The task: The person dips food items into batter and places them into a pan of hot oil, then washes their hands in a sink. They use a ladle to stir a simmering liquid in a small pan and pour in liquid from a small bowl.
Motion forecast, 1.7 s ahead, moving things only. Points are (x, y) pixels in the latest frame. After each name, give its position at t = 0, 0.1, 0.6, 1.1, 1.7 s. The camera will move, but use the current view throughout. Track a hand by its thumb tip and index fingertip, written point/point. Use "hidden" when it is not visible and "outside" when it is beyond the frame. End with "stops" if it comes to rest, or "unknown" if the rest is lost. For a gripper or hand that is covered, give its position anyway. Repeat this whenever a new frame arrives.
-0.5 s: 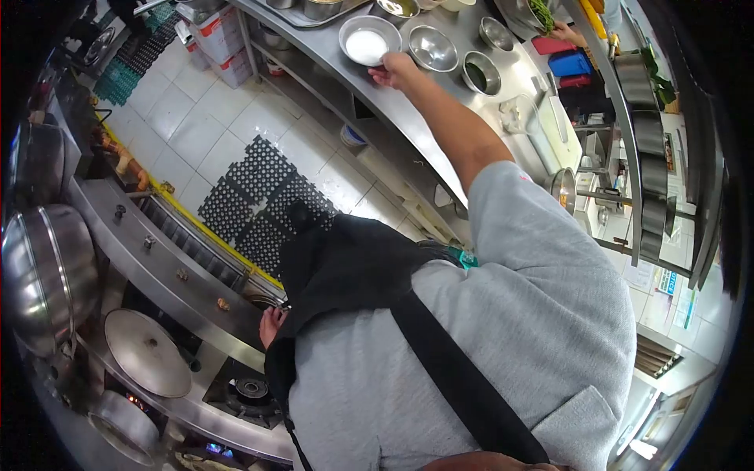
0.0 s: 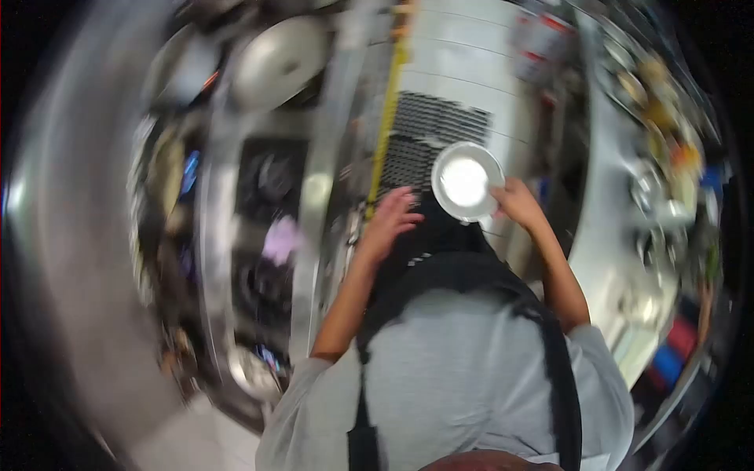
small metal bowl of white liquid: (468, 181) (423, 225) (321, 383) (309, 445) (314, 470)
left hand: (402, 199)/(407, 191) (380, 242)/(386, 229) (311, 389)/(321, 372) (310, 457)/(309, 445) outside/(317, 470)
right hand: (494, 191)/(492, 195) (450, 223)/(448, 225) (319, 380)/(323, 373) (263, 401)/(261, 395) (276, 468)/(277, 467)

